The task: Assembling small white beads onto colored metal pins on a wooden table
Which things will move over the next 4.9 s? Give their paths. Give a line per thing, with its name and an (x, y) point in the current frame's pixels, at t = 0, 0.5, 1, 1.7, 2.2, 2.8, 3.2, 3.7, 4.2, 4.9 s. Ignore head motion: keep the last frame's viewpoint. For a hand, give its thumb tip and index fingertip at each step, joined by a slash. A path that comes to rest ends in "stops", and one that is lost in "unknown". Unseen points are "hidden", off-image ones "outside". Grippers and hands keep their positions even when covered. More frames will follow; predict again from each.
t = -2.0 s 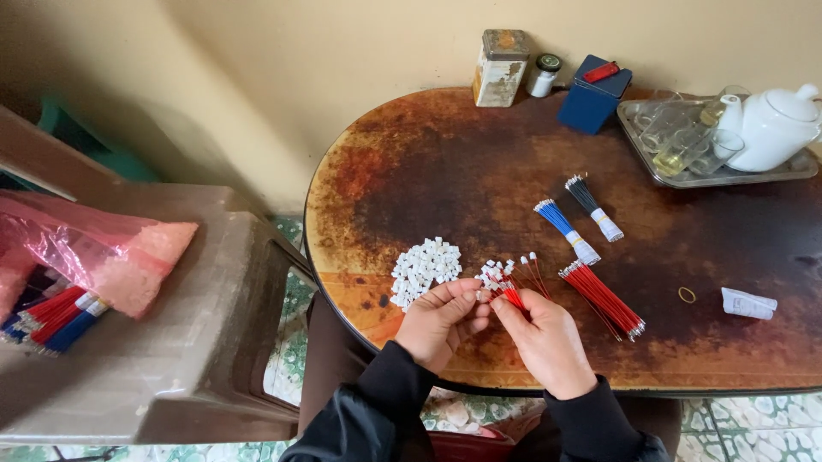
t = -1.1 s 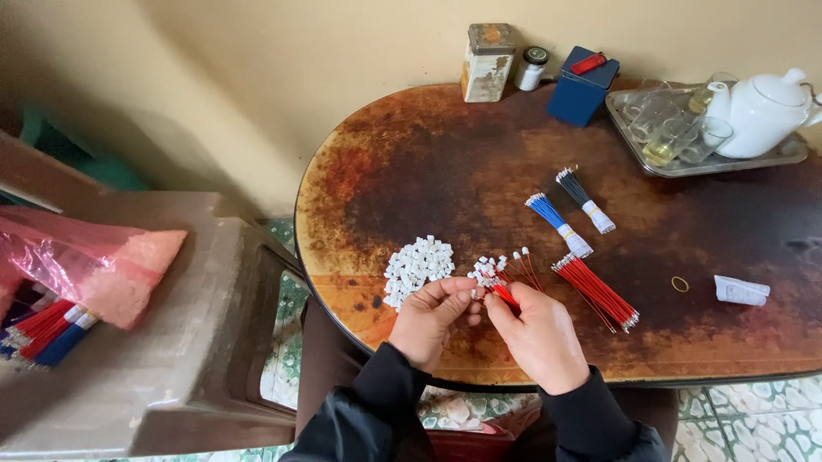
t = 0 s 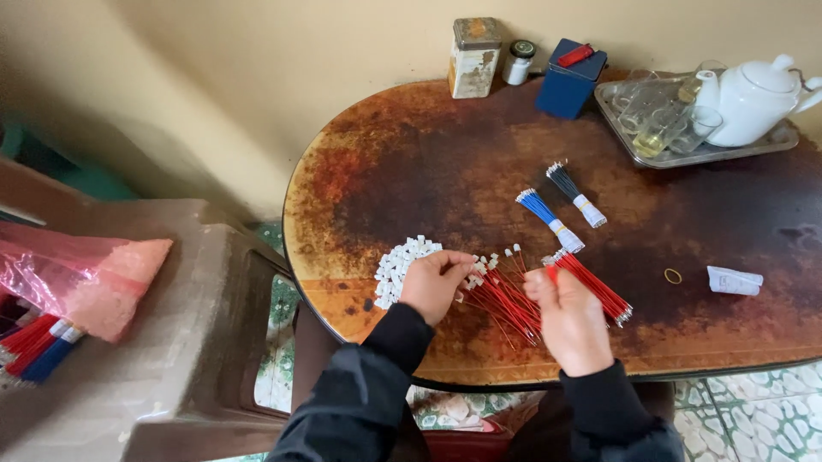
bunch of red wires: (551, 273) (514, 285) (497, 293) (488, 303) (495, 298) (490, 301) (489, 303) (486, 302) (495, 284) (527, 268)
left hand: (468, 267)/(472, 263) (404, 291)/(404, 288) (405, 312)/(404, 303) (463, 301)/(467, 300) (458, 294)/(463, 303) (450, 287)/(455, 293) (455, 291)/(460, 302) (463, 293)/(467, 299) (438, 280)/(440, 274) (406, 315)/(404, 309)
right hand: (543, 272)/(530, 282) (505, 289)/(499, 299) (487, 298)/(498, 322) (476, 310)/(491, 333) (476, 308)/(474, 317) (472, 308)/(470, 322) (475, 310)/(494, 335) (474, 306)/(496, 329) (481, 292)/(488, 309) (521, 270)/(506, 274)

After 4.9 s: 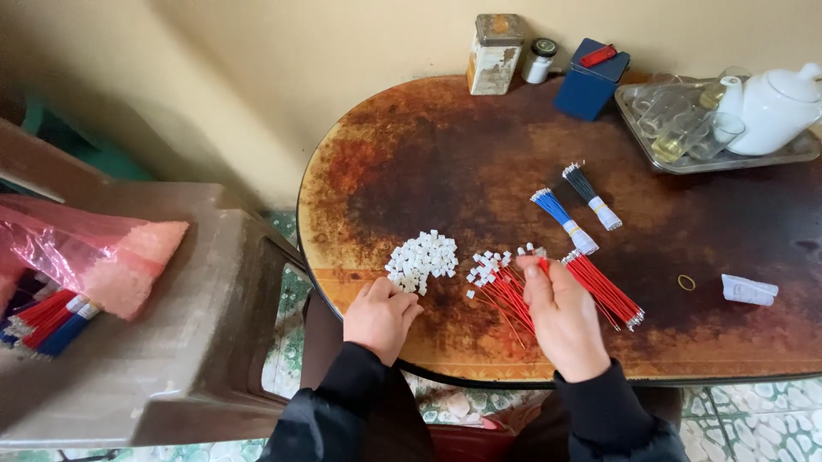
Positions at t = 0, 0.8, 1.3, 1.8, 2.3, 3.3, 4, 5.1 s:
bunch of red wires: (542, 266) (503, 291) (511, 290) (508, 291) (509, 293) (506, 292) (502, 292) (510, 287)
left hand: (417, 307)/(414, 301) (482, 292)/(485, 294) (467, 285)/(474, 283) (467, 284)/(476, 282) (470, 287)/(479, 285) (465, 285)/(474, 283) (473, 287)/(481, 287) (408, 306)/(409, 296)
right hand: (537, 267)/(520, 271) (488, 300)/(493, 317) (491, 297)/(486, 306) (489, 300)/(490, 312) (490, 300)/(500, 321) (490, 297)/(504, 322) (489, 294)/(499, 315) (504, 293)/(523, 319)

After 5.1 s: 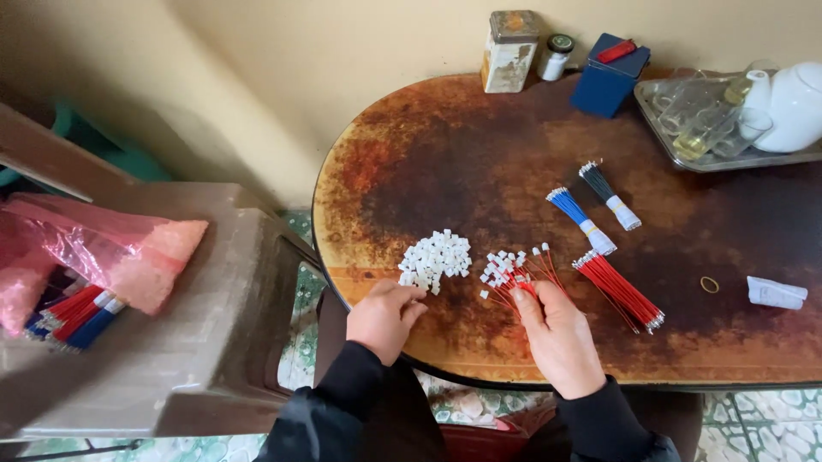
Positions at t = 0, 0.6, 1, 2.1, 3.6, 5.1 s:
bunch of red wires: (524, 287) (519, 296) (518, 292) (517, 292) (550, 271) (530, 284)
left hand: (421, 305)/(422, 295) (448, 292)/(446, 293) (488, 291)/(495, 291) (477, 284)/(486, 285) (460, 282)/(462, 271) (485, 281)/(498, 274)
right hand: (518, 293)/(537, 320) (508, 300)/(513, 321) (507, 299)/(508, 316) (502, 296)/(510, 315) (541, 271)/(528, 270) (509, 293)/(507, 299)

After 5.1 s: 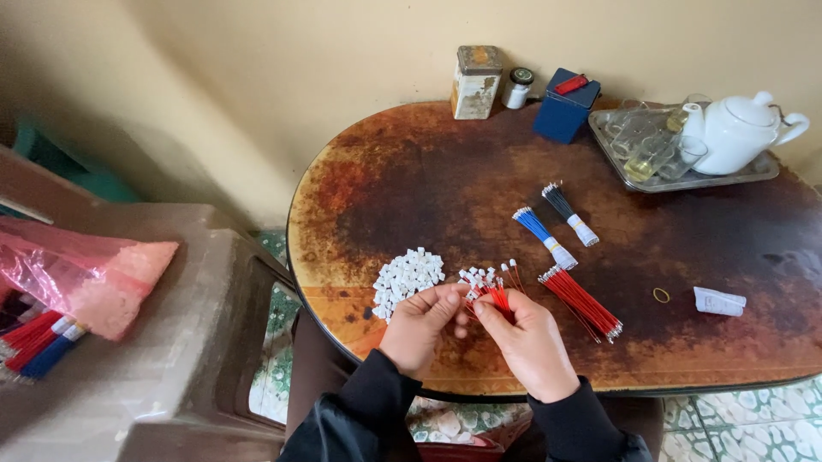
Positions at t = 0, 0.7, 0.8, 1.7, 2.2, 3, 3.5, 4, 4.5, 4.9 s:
bunch of red wires: (497, 298) (500, 301) (499, 301) (496, 295) (506, 285) (512, 288) (496, 297) (509, 296) stops
left hand: (456, 297)/(468, 290) (455, 298)/(463, 285) (454, 298)/(463, 284) (473, 290)/(477, 281) (424, 301)/(424, 289) (443, 274)/(434, 281) (476, 291)/(483, 286) (472, 289)/(480, 292) (458, 283)/(464, 283) (459, 284)/(465, 283)
right hand: (478, 307)/(476, 313) (483, 307)/(482, 311) (483, 307)/(482, 309) (486, 297)/(498, 309) (494, 284)/(500, 296) (505, 296)/(507, 297) (485, 303)/(484, 316) (491, 299)/(488, 305) (487, 302)/(485, 309) (485, 301)/(481, 308)

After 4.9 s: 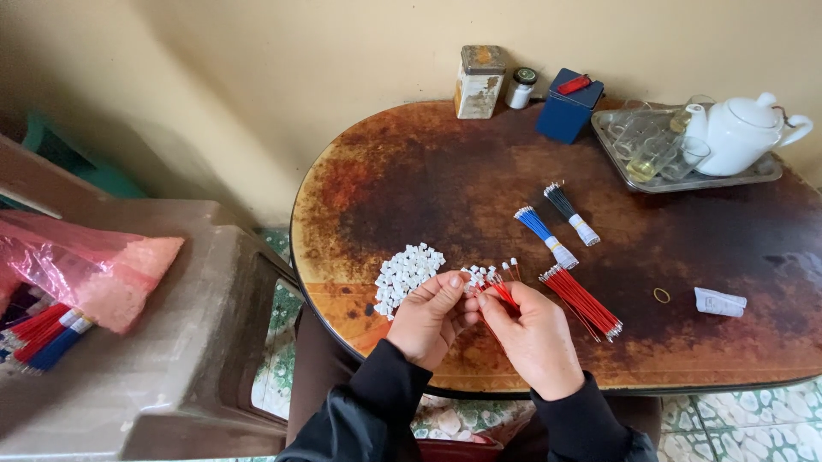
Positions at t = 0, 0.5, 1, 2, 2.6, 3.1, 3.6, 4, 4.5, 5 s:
bunch of red wires: (503, 294) (502, 293) (495, 292) (506, 291) (486, 296) (497, 298) (493, 303) (491, 303) stops
left hand: (458, 281)/(464, 281) (468, 285)/(473, 282) (455, 280)/(460, 272) (433, 264)/(441, 263) (464, 291)/(471, 286) (465, 295)/(471, 296) (448, 289)/(456, 282) (455, 287)/(452, 292) (459, 291)/(458, 292) (463, 294)/(463, 295)
right hand: (483, 298)/(479, 305) (488, 298)/(493, 309) (484, 295)/(498, 318) (501, 293)/(493, 287) (479, 303)/(475, 312) (482, 304)/(478, 312) (475, 308)/(474, 317) (476, 308)/(474, 319) (482, 307)/(489, 317) (477, 305)/(488, 320)

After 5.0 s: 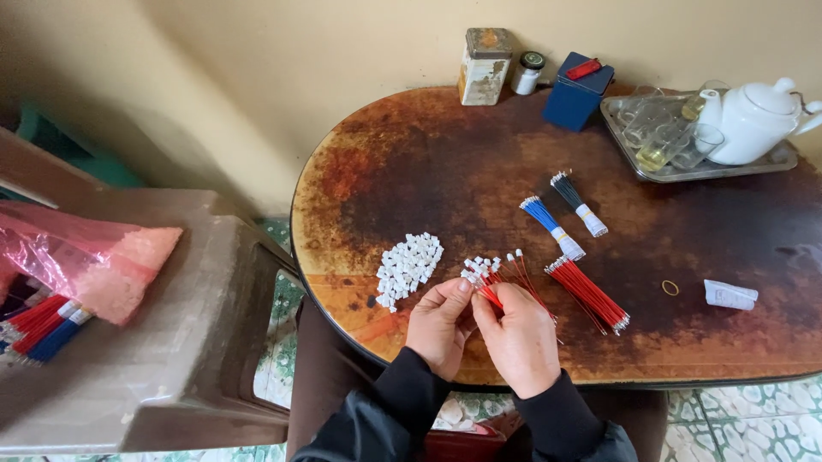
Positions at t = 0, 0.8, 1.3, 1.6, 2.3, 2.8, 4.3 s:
bunch of red wires: (489, 294) (513, 285) (511, 285) (511, 285) (494, 289) (506, 290) (497, 290)
left hand: (465, 286)/(465, 287) (443, 256)/(439, 252) (440, 257)/(435, 253) (439, 255)/(432, 258) (478, 291)/(479, 294) (467, 289)/(476, 280) (471, 288)/(481, 284)
right hand: (479, 297)/(491, 313) (510, 289)/(498, 284) (504, 288)/(496, 294) (507, 289)/(505, 300) (483, 303)/(487, 319) (492, 296)/(486, 301) (487, 294)/(488, 304)

